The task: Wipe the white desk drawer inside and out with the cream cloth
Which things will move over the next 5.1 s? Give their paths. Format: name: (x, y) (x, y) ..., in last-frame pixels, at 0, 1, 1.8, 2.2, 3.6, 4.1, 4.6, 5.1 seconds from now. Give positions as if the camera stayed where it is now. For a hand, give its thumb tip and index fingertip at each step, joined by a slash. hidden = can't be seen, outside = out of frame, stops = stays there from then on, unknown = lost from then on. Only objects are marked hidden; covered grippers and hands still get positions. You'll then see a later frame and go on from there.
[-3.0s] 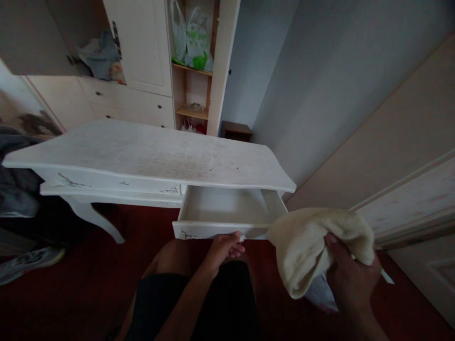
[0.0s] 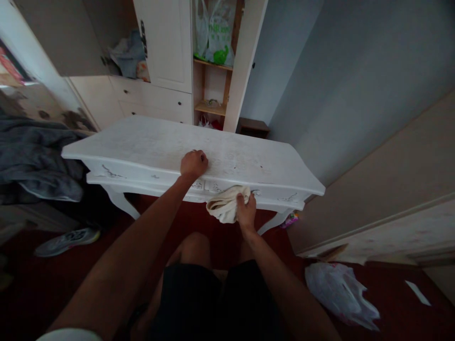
cream cloth: (227, 204) (219, 217) (272, 223) (252, 218) (266, 213) (267, 221) (256, 219) (304, 233)
right hand: (239, 195)/(240, 192) (221, 202)/(218, 196) (275, 208)/(273, 201) (260, 207)/(256, 197) (274, 206)/(270, 194) (270, 209)/(264, 200) (263, 212)/(256, 199) (305, 215)/(302, 208)

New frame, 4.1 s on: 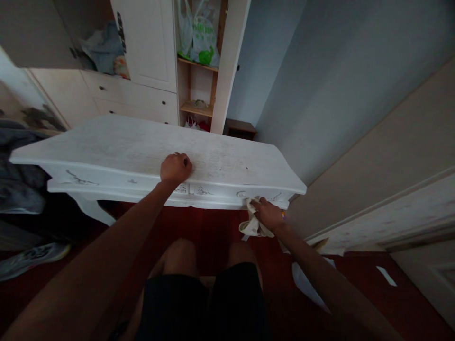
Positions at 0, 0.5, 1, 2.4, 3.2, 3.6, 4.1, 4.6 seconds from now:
cream cloth: (255, 223) (244, 221) (290, 232) (273, 159) (258, 167) stops
right hand: (257, 211)/(251, 202) (250, 214)/(243, 202) (290, 214)/(288, 208) (275, 161)/(278, 144) (283, 157)/(282, 154) (301, 163)/(296, 170) (298, 159)/(293, 165) (295, 160)/(291, 166)

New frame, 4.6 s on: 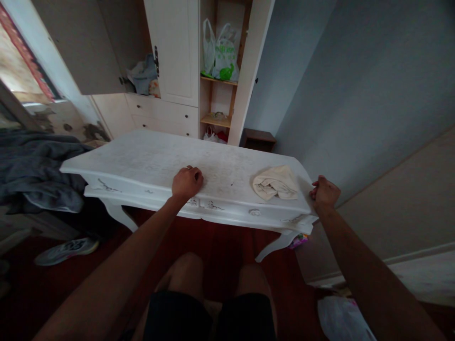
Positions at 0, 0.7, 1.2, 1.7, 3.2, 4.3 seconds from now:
left hand: (200, 175)/(200, 176) (192, 169)/(195, 167) (191, 170)/(192, 165) (195, 164)/(194, 171) (252, 212)/(256, 216) (257, 211)/(262, 220)

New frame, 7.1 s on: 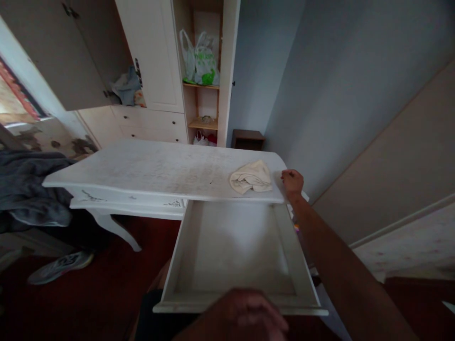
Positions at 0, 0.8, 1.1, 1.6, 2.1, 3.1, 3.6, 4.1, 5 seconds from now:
cream cloth: (251, 177) (256, 177) (262, 222) (218, 215) (217, 211) (264, 242) (265, 267) (222, 277) (212, 213)
left hand: (262, 310)/(260, 303) (260, 186)/(262, 171) (252, 228)/(269, 213) (222, 219)/(228, 212) (223, 217)/(224, 205) (271, 259)/(278, 253) (267, 286)/(273, 287) (209, 294)/(223, 282) (213, 213)/(220, 208)

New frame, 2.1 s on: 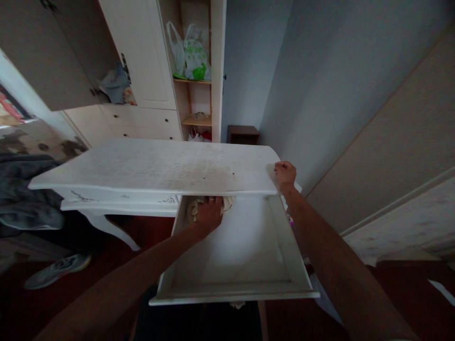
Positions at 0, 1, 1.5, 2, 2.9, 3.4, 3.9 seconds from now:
cream cloth: (212, 206) (259, 233) (261, 257) (219, 269) (208, 208) (209, 215) (187, 218)
left hand: (218, 211)/(218, 199) (266, 249)/(272, 242) (262, 274)/(268, 275) (205, 285)/(219, 273) (207, 208)/(215, 203) (203, 215)/(212, 207) (169, 220)/(173, 206)

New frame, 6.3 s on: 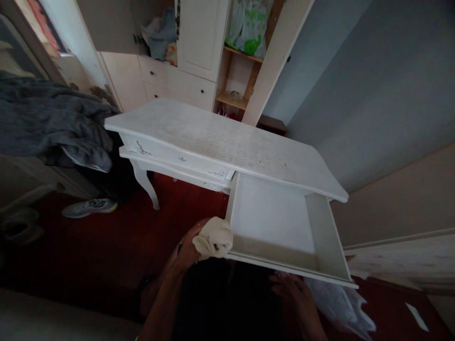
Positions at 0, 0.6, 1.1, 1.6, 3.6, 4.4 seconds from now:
cream cloth: (214, 238) (225, 185) (216, 222) (227, 225) (360, 267) (345, 221)
left hand: (213, 232)/(217, 225) (225, 186)/(226, 183) (218, 222)/(217, 218) (228, 230)/(227, 219) (352, 314)/(339, 279) unknown
right hand: (282, 271)/(276, 274) (283, 270)/(276, 275) (283, 271)/(276, 274) (283, 271)/(276, 272) (355, 273)/(354, 256) (343, 227)/(343, 218)

